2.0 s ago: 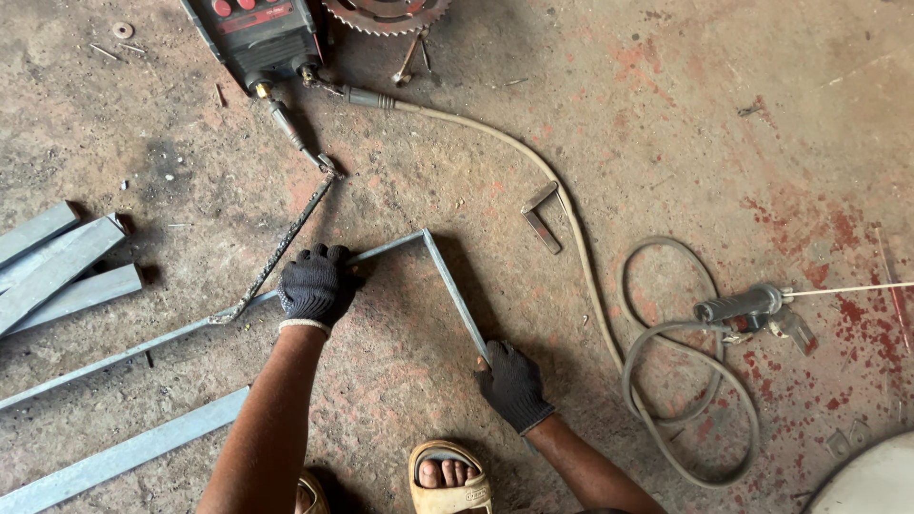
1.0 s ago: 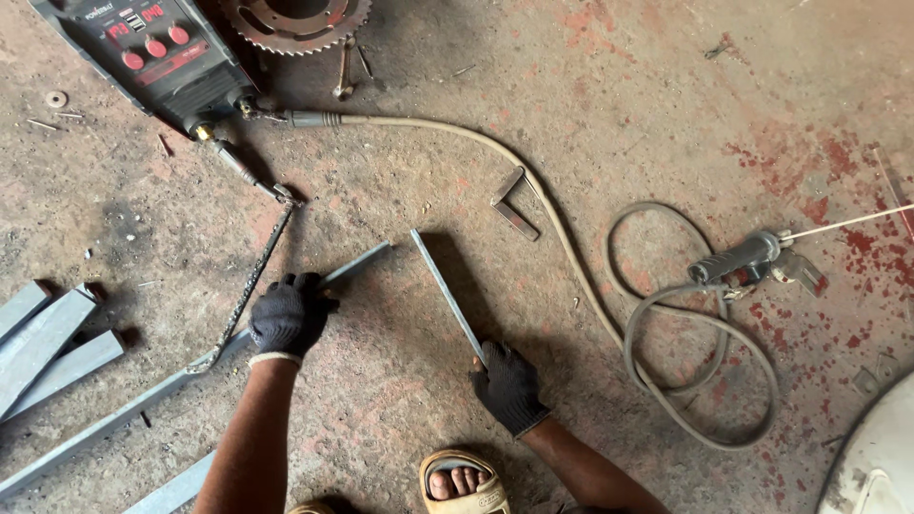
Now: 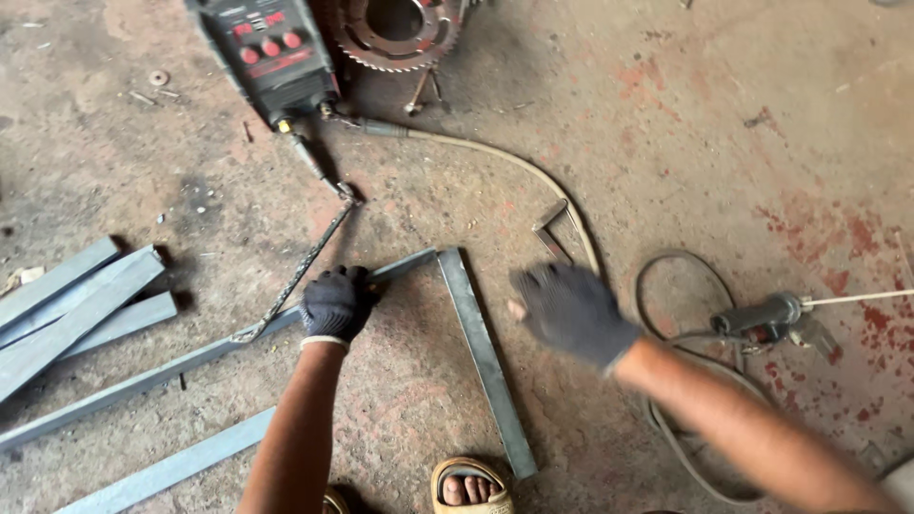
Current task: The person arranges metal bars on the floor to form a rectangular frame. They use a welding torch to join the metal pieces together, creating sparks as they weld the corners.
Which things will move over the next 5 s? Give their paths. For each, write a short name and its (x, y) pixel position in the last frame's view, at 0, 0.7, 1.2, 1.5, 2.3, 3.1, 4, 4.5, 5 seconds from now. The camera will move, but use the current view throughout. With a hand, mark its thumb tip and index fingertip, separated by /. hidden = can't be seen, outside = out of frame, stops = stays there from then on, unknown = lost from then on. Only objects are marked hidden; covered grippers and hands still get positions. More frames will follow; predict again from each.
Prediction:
long flat steel bar: (221, 347) (34, 430) (25, 428) (34, 431) (142, 385) (73, 399) (159, 360) (200, 348) (259, 327)
left hand: (382, 286)/(364, 280) (386, 298)/(367, 306) (362, 312)/(350, 302) (369, 307)/(351, 305) (354, 315)/(336, 311) (270, 288)/(263, 285) (316, 320)/(286, 294) (337, 315)/(314, 279) (456, 312)/(436, 294)
right hand: (515, 308)/(520, 277) (400, 286)/(415, 275) (413, 279)/(426, 267) (406, 284)/(420, 270) (429, 278)/(428, 273) (421, 280)/(425, 271) (423, 273)/(429, 261) (435, 267)/(446, 229) (481, 385)/(509, 354)

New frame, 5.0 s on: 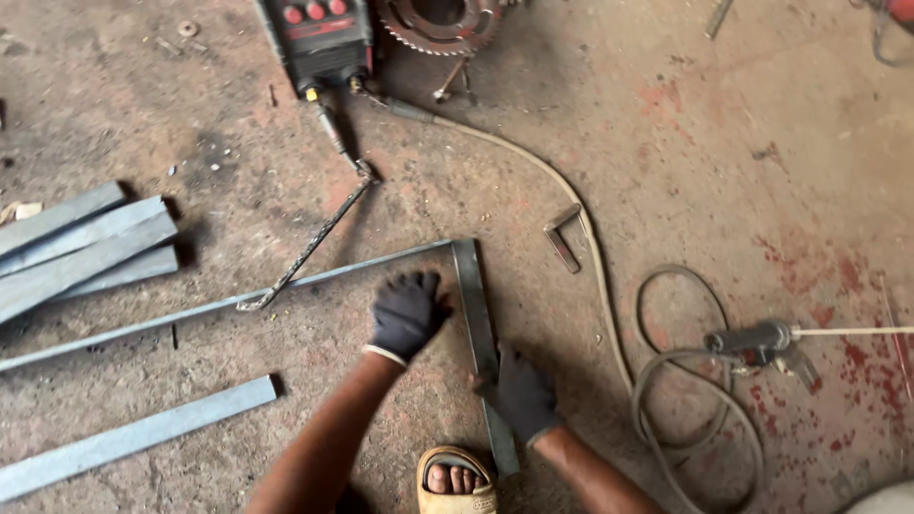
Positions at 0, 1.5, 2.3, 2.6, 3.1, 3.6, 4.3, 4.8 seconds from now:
long flat steel bar: (228, 303) (228, 303) (228, 303) (228, 303) (228, 303) (250, 303) stops
left hand: (451, 303)/(432, 284) (498, 315)/(485, 328) (496, 309)/(480, 328) (497, 309)/(481, 326) (433, 271)/(405, 234) (411, 273)/(392, 254) stops
right hand: (471, 378)/(500, 348) (503, 407)/(516, 391) (500, 405)/(508, 389) stops

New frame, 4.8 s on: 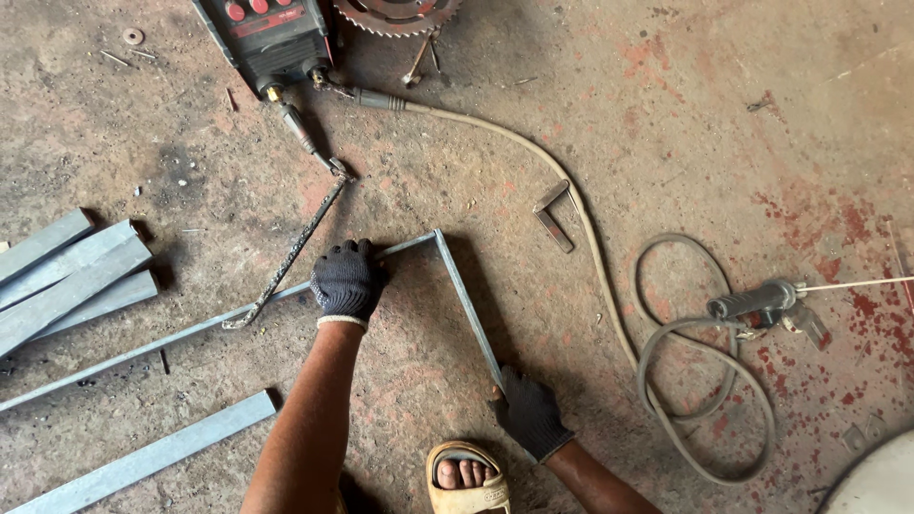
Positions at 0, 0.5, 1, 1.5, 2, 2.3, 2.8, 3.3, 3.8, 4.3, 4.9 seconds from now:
left hand: (390, 268)/(370, 252) (391, 267)/(370, 253) (389, 267)/(368, 253) (391, 266)/(369, 251) (391, 267)/(369, 252) (393, 266)/(376, 251) (450, 288)/(419, 272) (479, 297)/(460, 314) stops
right hand: (494, 389)/(504, 384) (495, 388)/(504, 385) (494, 389)/(504, 381) (494, 391)/(504, 382) (493, 391)/(505, 384) (485, 397)/(504, 376) (483, 403)/(509, 362) (477, 401)/(502, 374) (488, 393)/(502, 381) (486, 396)/(502, 381) (487, 388)/(507, 370)

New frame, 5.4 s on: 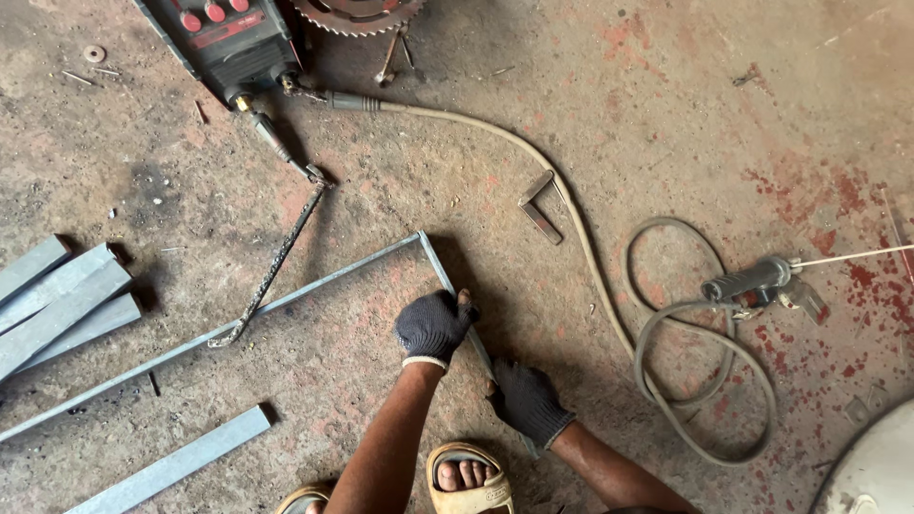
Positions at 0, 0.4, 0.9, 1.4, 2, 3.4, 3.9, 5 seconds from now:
welding electrode holder with rod: (747, 280) (747, 280) (747, 280) (747, 280) (752, 289) (579, 283) (551, 285) (543, 277)
right hand: (489, 385)/(502, 379) (489, 385)/(501, 380) (488, 388)/(494, 373) (498, 396)/(511, 379) (730, 277)/(749, 283) (573, 295)/(578, 291) (561, 286)/(544, 292) (516, 264)/(540, 225)

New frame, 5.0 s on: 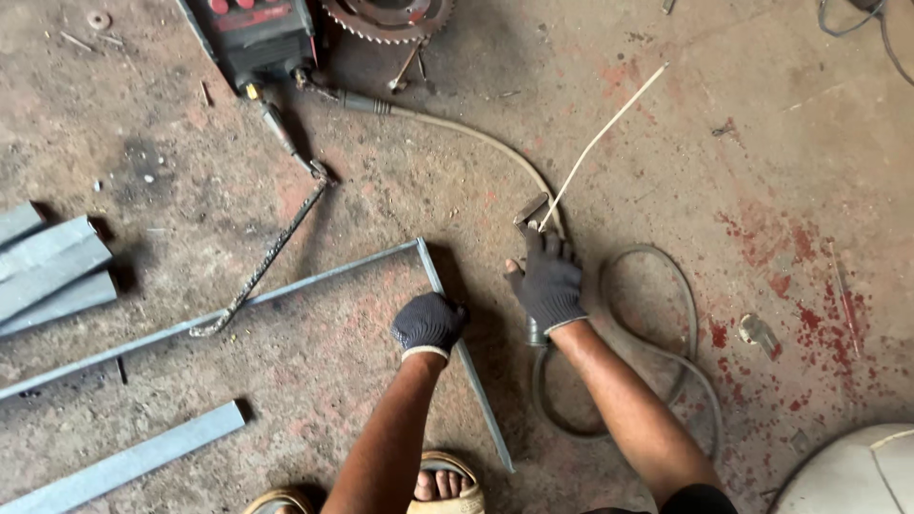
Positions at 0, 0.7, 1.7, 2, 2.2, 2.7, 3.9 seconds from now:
welding electrode holder with rod: (537, 286) (616, 274) stops
small L-shaped metal try square: (528, 214) (527, 221) (477, 299) (442, 307) (433, 296) (418, 273) (417, 267)
left hand: (462, 307)/(444, 317) (465, 307)/(445, 315) (425, 297)/(441, 308) (418, 312)/(429, 306) (418, 293)/(426, 292) (397, 270)/(404, 268) (403, 269)/(412, 268)
right hand: (508, 274)/(533, 239) (543, 247)/(553, 225) (505, 303)/(487, 309) (464, 309)/(454, 308) (469, 333)/(476, 316) (470, 398)/(488, 378) (474, 397)/(488, 383)

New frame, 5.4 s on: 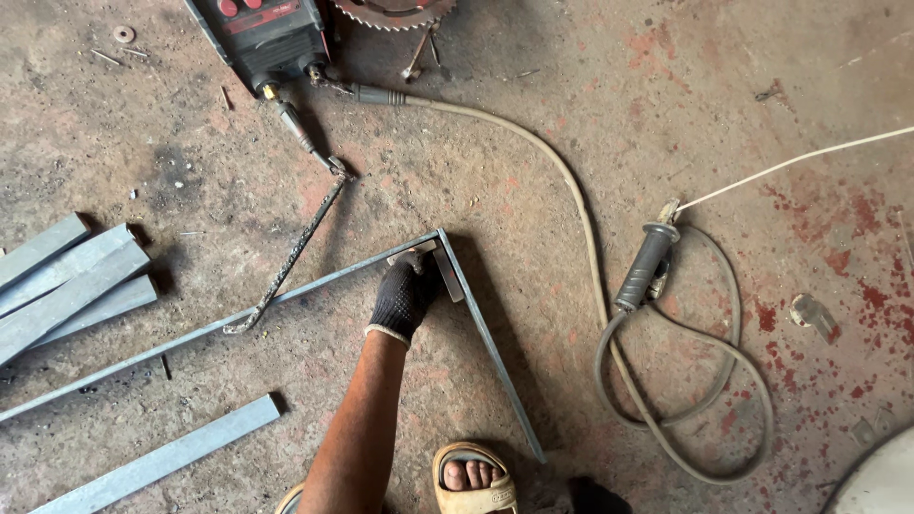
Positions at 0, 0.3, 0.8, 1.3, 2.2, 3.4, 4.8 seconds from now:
right hand: (537, 494)/(550, 462) (535, 491)/(547, 467) (529, 483)/(547, 461) (524, 456)/(543, 435) (527, 453)/(539, 439) stops

